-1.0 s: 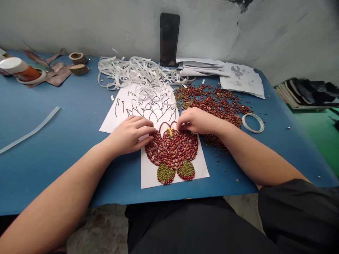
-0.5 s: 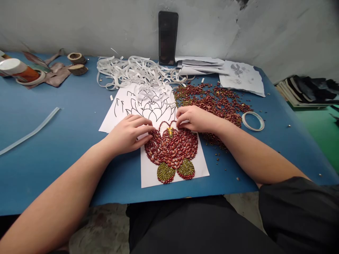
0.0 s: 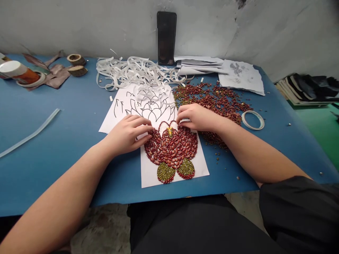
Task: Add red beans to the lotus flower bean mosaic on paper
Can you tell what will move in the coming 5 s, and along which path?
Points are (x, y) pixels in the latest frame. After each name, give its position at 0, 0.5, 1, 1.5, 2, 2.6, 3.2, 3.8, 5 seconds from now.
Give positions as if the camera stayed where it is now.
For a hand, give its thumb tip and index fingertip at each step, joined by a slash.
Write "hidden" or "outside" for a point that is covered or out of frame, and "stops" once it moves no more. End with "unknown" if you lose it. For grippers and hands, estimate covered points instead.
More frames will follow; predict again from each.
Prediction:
red bean: hidden hidden (191, 110) (187, 113) (166, 128) (160, 133) (160, 132) (159, 132) hidden
right hand: (181, 123)/(178, 126) (200, 110)/(197, 110) (193, 110)/(191, 110) (190, 113)/(187, 117) (169, 127)/(167, 133) (163, 132)/(161, 137) (160, 132)/(160, 136) (161, 132)/(160, 135) (224, 117)/(219, 117)

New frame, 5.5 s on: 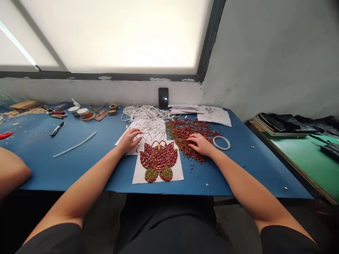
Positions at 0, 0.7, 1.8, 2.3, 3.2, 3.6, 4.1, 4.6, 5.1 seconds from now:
red bean: hidden hidden hidden (177, 137) (153, 144) (153, 143) (154, 142) hidden hidden
left hand: (141, 137)/(143, 134) (144, 139)/(145, 136) (144, 139)/(146, 137) (144, 141)/(147, 138) (145, 142)/(148, 140) stops
right hand: (189, 144)/(186, 142) (194, 140)/(191, 141) (194, 141)/(190, 141) (178, 139)/(177, 138) (155, 145)/(153, 147) (155, 143)/(153, 147) (157, 142)/(155, 145) (187, 130)/(185, 130) (181, 131)/(178, 132)

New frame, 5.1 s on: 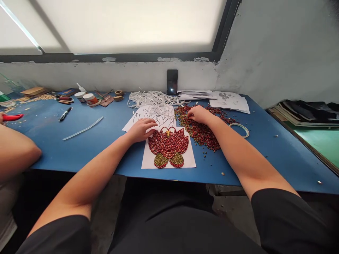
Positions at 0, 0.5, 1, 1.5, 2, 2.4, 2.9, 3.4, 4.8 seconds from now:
red bean: (188, 118) (174, 119) (164, 129) (163, 130) (164, 129) (164, 131) (164, 130) hidden hidden
left hand: (154, 129)/(158, 127) (154, 130)/(157, 127) (155, 132)/(161, 132) stops
right hand: (190, 118)/(187, 119) (176, 120)/(173, 121) (166, 129)/(163, 131) (164, 131)/(162, 132) (165, 129)/(162, 132) (168, 131)/(164, 134) (167, 131)/(162, 134) (199, 115)/(196, 115) (165, 127)/(162, 130)

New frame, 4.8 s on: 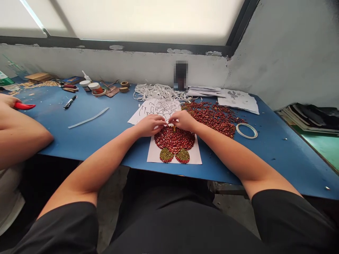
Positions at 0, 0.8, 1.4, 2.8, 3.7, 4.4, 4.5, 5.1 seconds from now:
red bean: hidden hidden hidden (195, 108) (170, 123) (169, 123) (170, 123) hidden
right hand: (171, 122)/(168, 125) (169, 124)/(166, 125) (172, 124)/(168, 126) (196, 108)/(193, 108) (171, 124)/(169, 127) (172, 123)/(169, 126) (172, 123)/(169, 126) (187, 109)/(181, 111)

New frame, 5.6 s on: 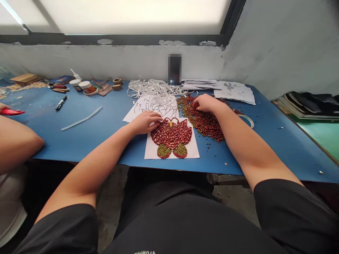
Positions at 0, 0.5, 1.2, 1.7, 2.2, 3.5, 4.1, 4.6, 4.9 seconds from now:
red bean: hidden (187, 103) (168, 118) (169, 119) (168, 119) hidden hidden hidden hidden
red bean: hidden hidden hidden hidden hidden hidden hidden (193, 109) (186, 110)
right hand: (199, 110)/(194, 110) (191, 105)/(186, 105) (170, 118)/(168, 121) (171, 118)/(169, 121) (170, 118)/(167, 122) (172, 114)/(169, 116) (196, 112)/(193, 110) (197, 109)/(193, 111) (190, 111)/(187, 111)

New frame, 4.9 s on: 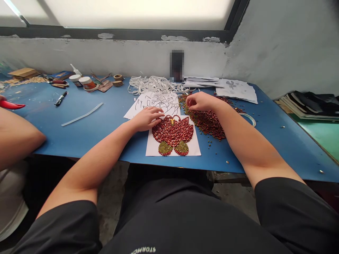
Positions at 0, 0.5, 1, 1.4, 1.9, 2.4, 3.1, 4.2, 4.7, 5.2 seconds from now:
red bean: (188, 107) (176, 118) (175, 117) (176, 116) (176, 118) (175, 117) hidden hidden hidden hidden
right hand: (191, 109)/(188, 109) (179, 119)/(177, 119) (178, 118)/(177, 121) (179, 116)/(178, 117) (179, 119)/(177, 121) (177, 119)/(175, 122) (197, 114)/(193, 113) (198, 112)/(193, 113) (196, 110)/(193, 111) (210, 107)/(208, 103)

